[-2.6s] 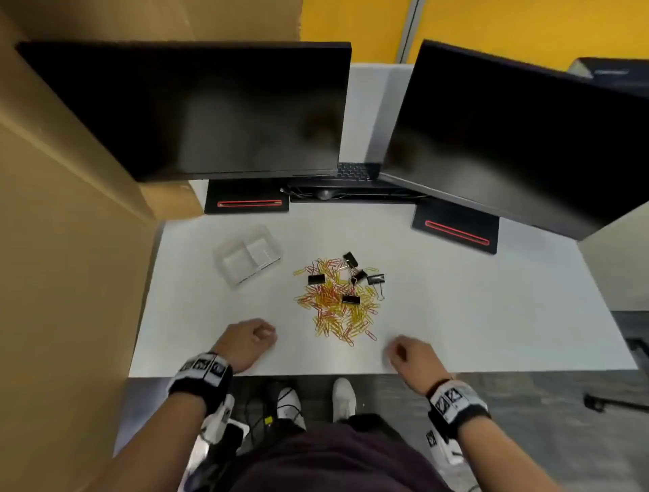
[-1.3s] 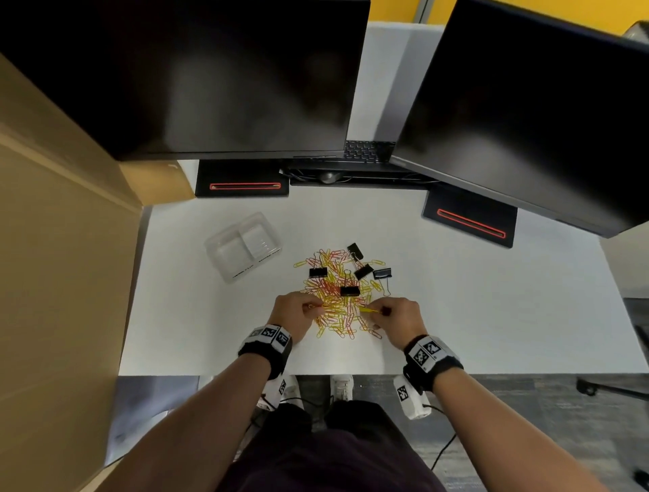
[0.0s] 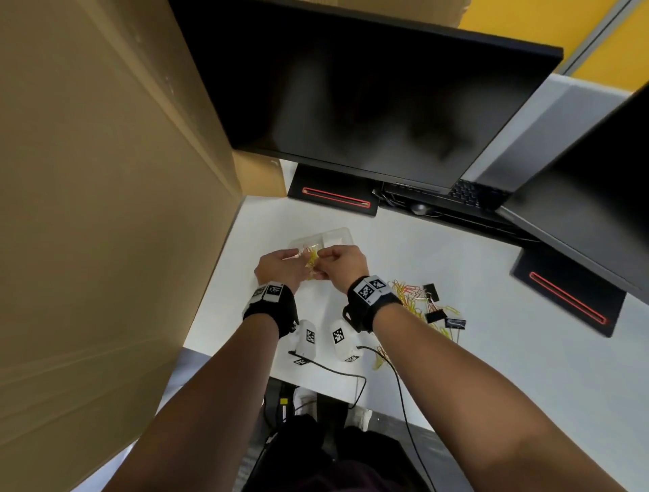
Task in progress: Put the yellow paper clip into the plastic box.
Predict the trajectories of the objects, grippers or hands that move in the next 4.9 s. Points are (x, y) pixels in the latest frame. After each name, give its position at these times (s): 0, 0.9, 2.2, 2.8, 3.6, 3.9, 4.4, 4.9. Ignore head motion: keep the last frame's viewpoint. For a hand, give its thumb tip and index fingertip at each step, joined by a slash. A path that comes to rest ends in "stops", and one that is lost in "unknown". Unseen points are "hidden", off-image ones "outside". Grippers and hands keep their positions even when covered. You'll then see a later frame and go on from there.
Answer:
black binder clip: hidden (414, 331) (408, 302) stops
bunch of yellow and red paper clips: (313, 256) (401, 335) (401, 340) (406, 332) (335, 270) (307, 258) (389, 325) (389, 325)
left hand: (306, 252)/(299, 248) (396, 320)/(397, 298) (398, 350)/(404, 332) (405, 332)/(398, 319) (329, 274)/(325, 271) (307, 257)/(298, 254) (308, 254)/(307, 254) (365, 328)/(358, 316)
right hand: (316, 265)/(318, 259) (420, 340)/(416, 325) (419, 362)/(412, 349) (425, 341)/(425, 337) (354, 278)/(356, 272) (315, 260)/(317, 256) (362, 265)/(359, 261) (421, 336)/(419, 333)

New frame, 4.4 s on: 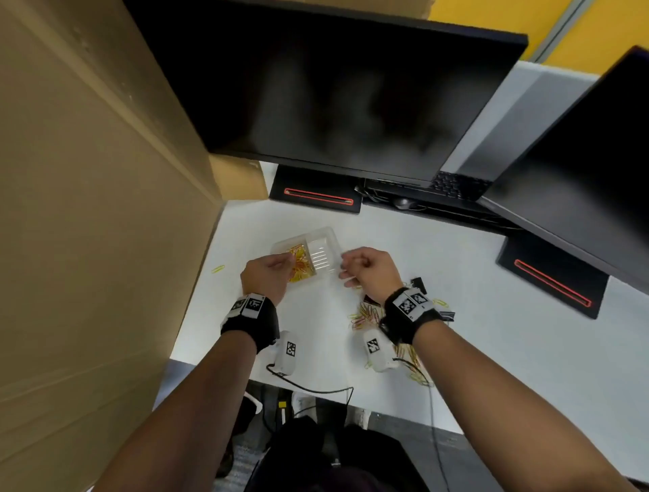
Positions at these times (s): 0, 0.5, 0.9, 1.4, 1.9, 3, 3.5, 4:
bunch of yellow and red paper clips: (367, 319) (367, 319) (391, 329) (392, 334) (390, 335) (393, 327) (391, 320) (357, 285)
left hand: (292, 256)/(291, 256) (353, 327)/(346, 315) (372, 362)/(369, 319) (383, 347)/(369, 318) (383, 351)/(373, 314) (386, 328)/(385, 321) (389, 319)/(382, 313) (350, 284)/(349, 280)
right hand: (347, 264)/(343, 260) (410, 331)/(408, 328) (412, 381)/(411, 351) (424, 355)/(431, 346) (409, 361)/(415, 349) (413, 333)/(409, 326) (408, 328)/(410, 319) (366, 296)/(367, 285)

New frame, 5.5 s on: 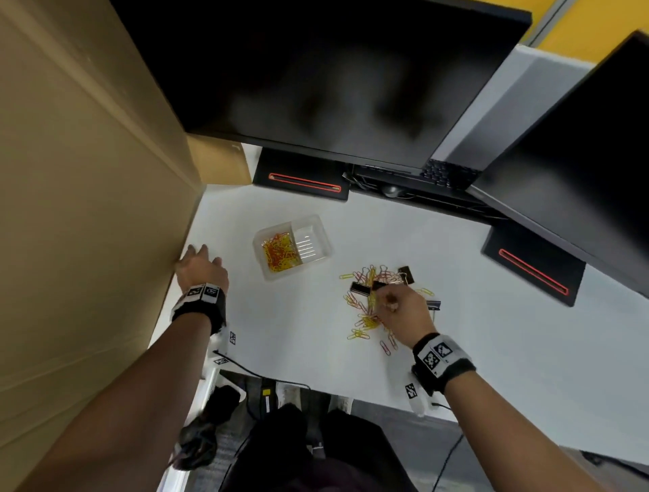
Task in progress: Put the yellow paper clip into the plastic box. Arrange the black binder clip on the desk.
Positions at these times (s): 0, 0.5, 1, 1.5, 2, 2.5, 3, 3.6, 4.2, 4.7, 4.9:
bunch of yellow and red paper clips: (369, 307) (369, 307) (369, 307) (369, 307) (369, 307) (379, 315) (382, 317) (336, 270) (282, 249) (373, 314) (373, 314)
single yellow paper clip: hidden hidden hidden (228, 279) (261, 252) hidden hidden hidden hidden hidden hidden
left hand: (207, 251)/(198, 240) (213, 285)/(220, 269) (228, 277)/(208, 274) (227, 282)/(226, 287) (263, 254)/(260, 252) (371, 324)/(363, 307) (369, 323)/(372, 316) (324, 267)/(323, 260) (272, 246)/(265, 241) (315, 254)/(320, 247) (368, 287)/(369, 276)
right hand: (378, 305)/(375, 296) (378, 332)/(371, 319) (379, 328)/(374, 320) (386, 327)/(375, 321) (397, 316)/(393, 313) (396, 311)/(397, 308) (402, 314)/(402, 310) (358, 273)/(361, 268) (291, 244)/(282, 239) (351, 268)/(342, 262) (415, 299)/(408, 289)

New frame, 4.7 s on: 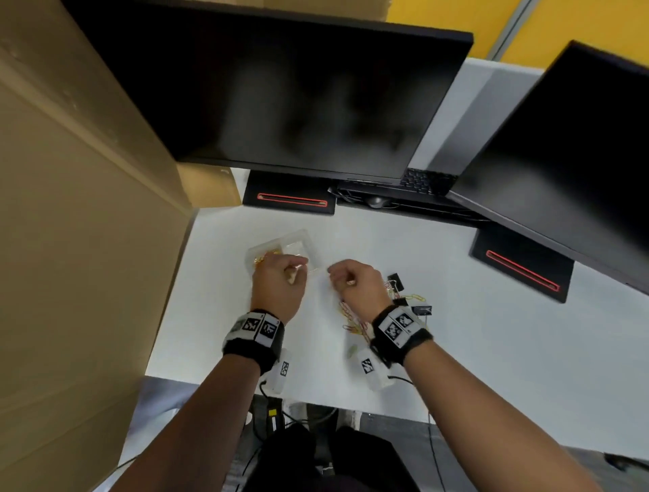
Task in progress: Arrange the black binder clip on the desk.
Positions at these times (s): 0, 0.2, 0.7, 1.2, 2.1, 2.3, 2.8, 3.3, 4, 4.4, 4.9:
black binder clip: (351, 299) (351, 299) (363, 302) (360, 303) (355, 307) (352, 303) (357, 304) (358, 265) stops
black binder clip: (372, 295) (372, 295) (374, 300) (380, 299) (373, 269) stops
black binder clip: (396, 282) (396, 282) (396, 282) (396, 282) (396, 282) (396, 282) (396, 282) (396, 284) (397, 261) (392, 265) (392, 265)
black binder clip: (401, 301) (397, 303) (397, 311) (410, 295) (411, 285) stops
black binder clip: (422, 309) hidden hidden hidden (425, 316) (424, 314) (437, 272) (434, 276) stops
bunch of yellow and red paper clips: (353, 320) (353, 320) (353, 320) (353, 320) (353, 320) (353, 320) (353, 320) (353, 320) (353, 320) (369, 320) (373, 328)
left hand: (301, 267)/(305, 260) (356, 296)/(357, 286) (369, 304)/(372, 295) (380, 302)/(377, 295) (368, 298)/(364, 286) (363, 307)/(363, 294) (362, 308)/(364, 298) (361, 268)/(358, 254) (356, 298)/(352, 287) (364, 300)/(367, 280) (362, 309)/(356, 290)
right hand: (337, 278)/(328, 273) (404, 305)/(397, 296) (406, 315)/(398, 309) (414, 302)/(415, 297) (422, 321)/(426, 313) (427, 316)/(427, 311) (441, 275)/(445, 275) (392, 289)/(399, 277) (391, 263)/(403, 264) (390, 300)/(381, 298) (416, 328)/(408, 313)

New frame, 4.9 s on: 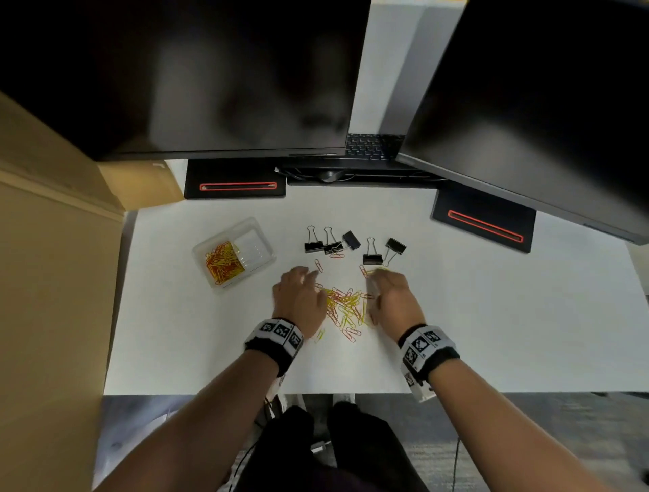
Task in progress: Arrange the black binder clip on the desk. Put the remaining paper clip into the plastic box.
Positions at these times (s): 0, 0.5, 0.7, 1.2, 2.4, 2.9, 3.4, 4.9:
bunch of yellow and red paper clips: (344, 306) (338, 303) (338, 305) (340, 304) (339, 304) (342, 304) (334, 306) (331, 280)
left hand: (323, 291)/(317, 272) (323, 278)/(323, 257) (323, 283)/(327, 265) (324, 288)/(314, 262) (320, 349)/(299, 285) (331, 298)/(305, 268) (327, 333)/(314, 272) (324, 287)/(319, 279)
right hand: (381, 302)/(372, 287) (355, 288)/(342, 265) (351, 291)/(338, 271) (360, 306)/(354, 287) (362, 341)/(376, 290) (371, 311)/(367, 290) (348, 342)/(349, 283) (340, 277)/(342, 270)

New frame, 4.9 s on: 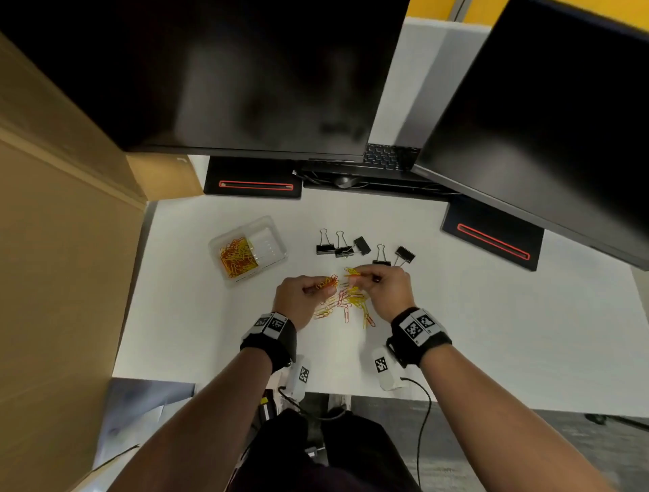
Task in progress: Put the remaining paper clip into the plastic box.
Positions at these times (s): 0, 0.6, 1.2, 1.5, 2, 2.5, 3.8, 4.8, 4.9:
bunch of yellow and red paper clips: (342, 282) (231, 248) (234, 254) (273, 274) (335, 306) (346, 318) (350, 304) (231, 253) (231, 254)
left hand: (335, 288)/(330, 280) (223, 244)/(219, 244) (220, 246)/(216, 239) (238, 246)/(241, 241) (321, 302)/(326, 281) (326, 335)/(323, 307) (340, 302)/(341, 297) (225, 251)/(223, 247) (223, 252)/(222, 247)
right hand: (351, 279)/(353, 273) (234, 247)/(239, 240) (244, 243)/(233, 240) (258, 246)/(249, 242) (364, 307)/(345, 290) (371, 331)/(363, 306) (366, 308)/(359, 304) (235, 257)/(237, 250) (235, 257)/(236, 250)

